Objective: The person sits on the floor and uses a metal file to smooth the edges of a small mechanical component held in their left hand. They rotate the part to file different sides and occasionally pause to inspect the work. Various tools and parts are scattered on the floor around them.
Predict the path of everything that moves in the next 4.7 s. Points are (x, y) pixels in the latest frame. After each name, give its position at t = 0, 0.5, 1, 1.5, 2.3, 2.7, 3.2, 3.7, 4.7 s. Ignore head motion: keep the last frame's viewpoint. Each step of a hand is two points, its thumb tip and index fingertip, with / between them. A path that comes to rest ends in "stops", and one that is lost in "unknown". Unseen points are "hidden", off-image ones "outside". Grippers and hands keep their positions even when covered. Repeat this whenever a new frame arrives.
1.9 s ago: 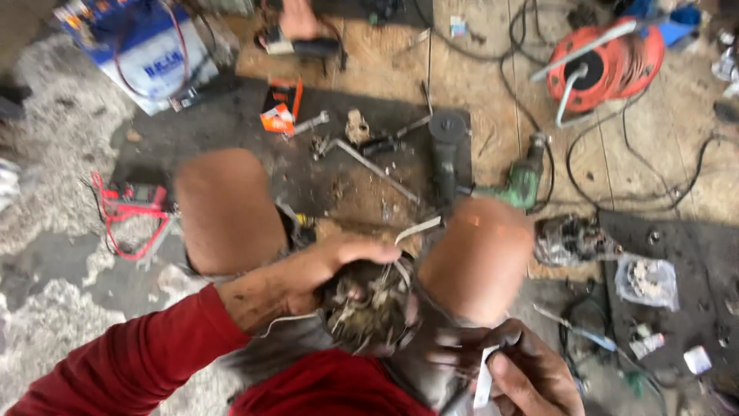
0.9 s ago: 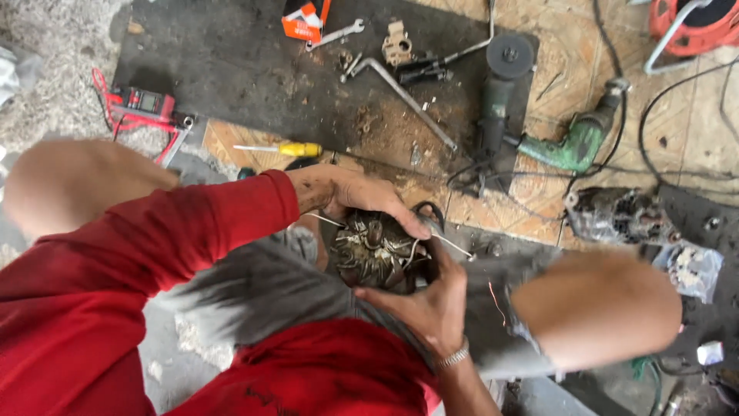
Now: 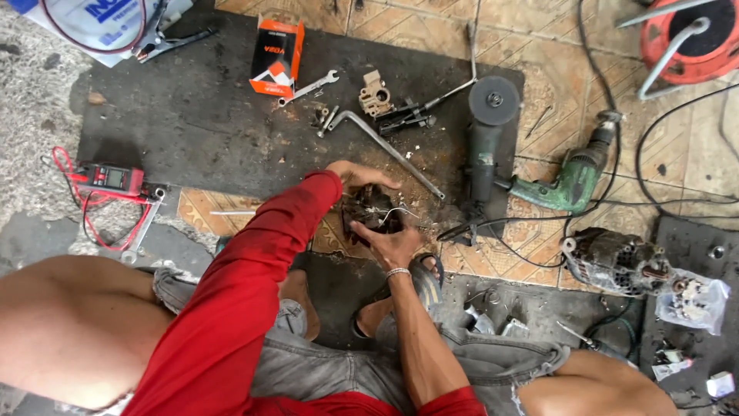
dark alternator rotor with wires: (373, 210) (366, 211) (362, 209) (347, 196) (348, 216) (348, 238) (347, 234) (345, 233) (346, 226)
left hand: (391, 186)/(389, 192) (381, 204)/(375, 191) (368, 184)/(368, 179) (357, 168)/(355, 164) (358, 193)/(355, 188) (359, 214)/(355, 206) (355, 212)/(350, 205) stops
right hand: (351, 223)/(380, 223) (335, 214)/(374, 207) (346, 215)/(374, 207) (353, 194)/(373, 193) (337, 228)/(366, 201) (335, 249)/(364, 219) (348, 229)/(363, 220) (349, 227)/(360, 217) (350, 221)/(358, 214)

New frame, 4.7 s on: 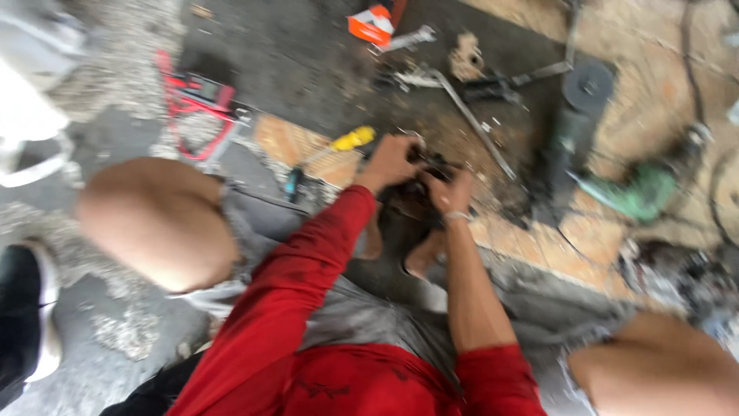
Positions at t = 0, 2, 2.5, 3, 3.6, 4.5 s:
left hand: (427, 165)/(423, 154) (288, 94)/(287, 89) (336, 67)/(332, 40) (306, 53)/(295, 48) (382, 59)/(374, 68) (359, 10)/outside
right hand: (423, 171)/(431, 166) outside (286, 381)/(289, 364) (330, 324)/(342, 312) (521, 145)/(512, 155) (360, 377)/(353, 342)

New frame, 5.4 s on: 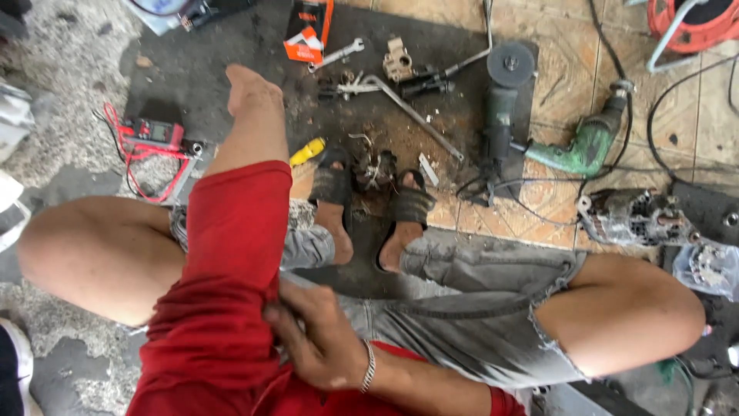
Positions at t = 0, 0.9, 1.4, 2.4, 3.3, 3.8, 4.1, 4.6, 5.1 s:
small flat metal file blade: (428, 170) (428, 170) (425, 159) (427, 165) (396, 164) (396, 171) (397, 164) (397, 161) (409, 163)
left hand: (229, 72)/(240, 103) (289, 70)/(285, 66) (372, 170)/(375, 154) (379, 155)/(373, 149) stops
right hand: (269, 313)/(280, 333) (276, 361)/(280, 354) (431, 168)/(434, 163) (438, 168)/(441, 168) (396, 174)/(402, 165) (400, 179)/(404, 175) (399, 170)/(405, 165) (399, 170)/(413, 161) (405, 160)/(416, 153)

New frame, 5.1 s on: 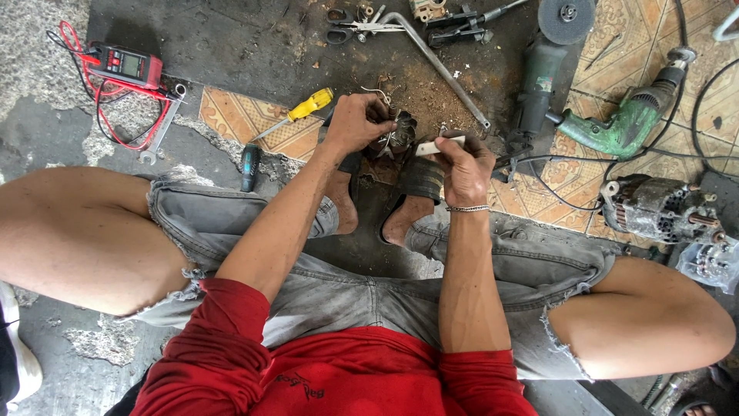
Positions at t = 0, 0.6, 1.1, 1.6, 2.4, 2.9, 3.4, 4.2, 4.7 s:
small flat metal file blade: (436, 146) (391, 161) (387, 162) (386, 167) stops
right hand: (429, 138)/(443, 130) (381, 171)/(390, 148) (382, 175)/(389, 143) (381, 176)/(391, 141) (385, 186)/(392, 146) stops

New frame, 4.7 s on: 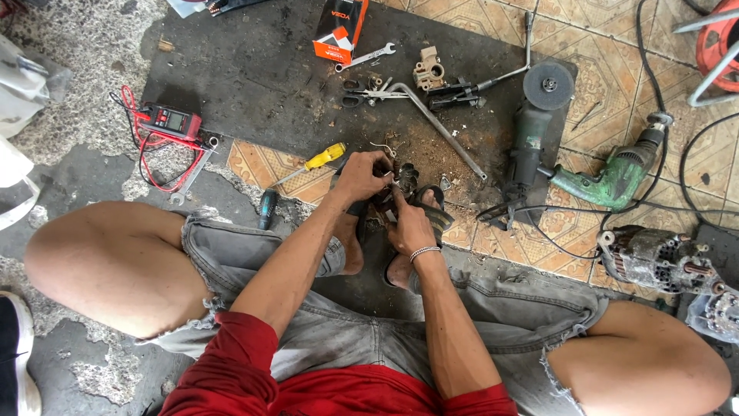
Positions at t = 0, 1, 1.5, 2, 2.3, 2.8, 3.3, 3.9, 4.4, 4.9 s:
small flat metal file blade: (390, 215) (399, 203) (405, 201) (408, 198) (408, 195) (442, 173) (520, 218) (496, 212) (493, 207) (492, 206)
right hand: (388, 225)/(395, 191) (387, 223)/(398, 193) (396, 207)/(409, 193) (405, 205)/(411, 191) (406, 203)/(413, 188) (437, 186)/(448, 176) (516, 230)/(538, 181) (494, 223)/(508, 186) (491, 214)/(500, 184) (490, 212)/(497, 183)

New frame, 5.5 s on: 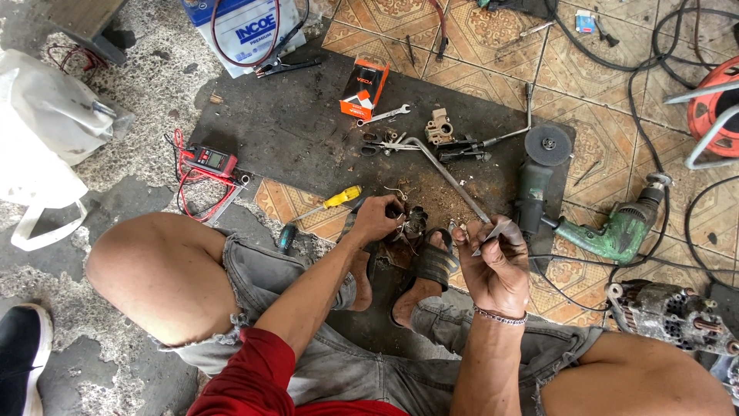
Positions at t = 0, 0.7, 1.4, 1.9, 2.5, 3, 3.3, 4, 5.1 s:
small flat metal file blade: (493, 236) (492, 233) (490, 230) (463, 210) (453, 217) (451, 220) (453, 219) (457, 224) (428, 217)
right hand: (490, 241)/(496, 218) (490, 240)/(494, 217) (489, 236)/(492, 217) (463, 220)/(470, 211) (452, 220)/(459, 217) (444, 219)/(453, 213) (447, 217)/(454, 212) (457, 222)/(456, 215) (424, 225)/(423, 217)

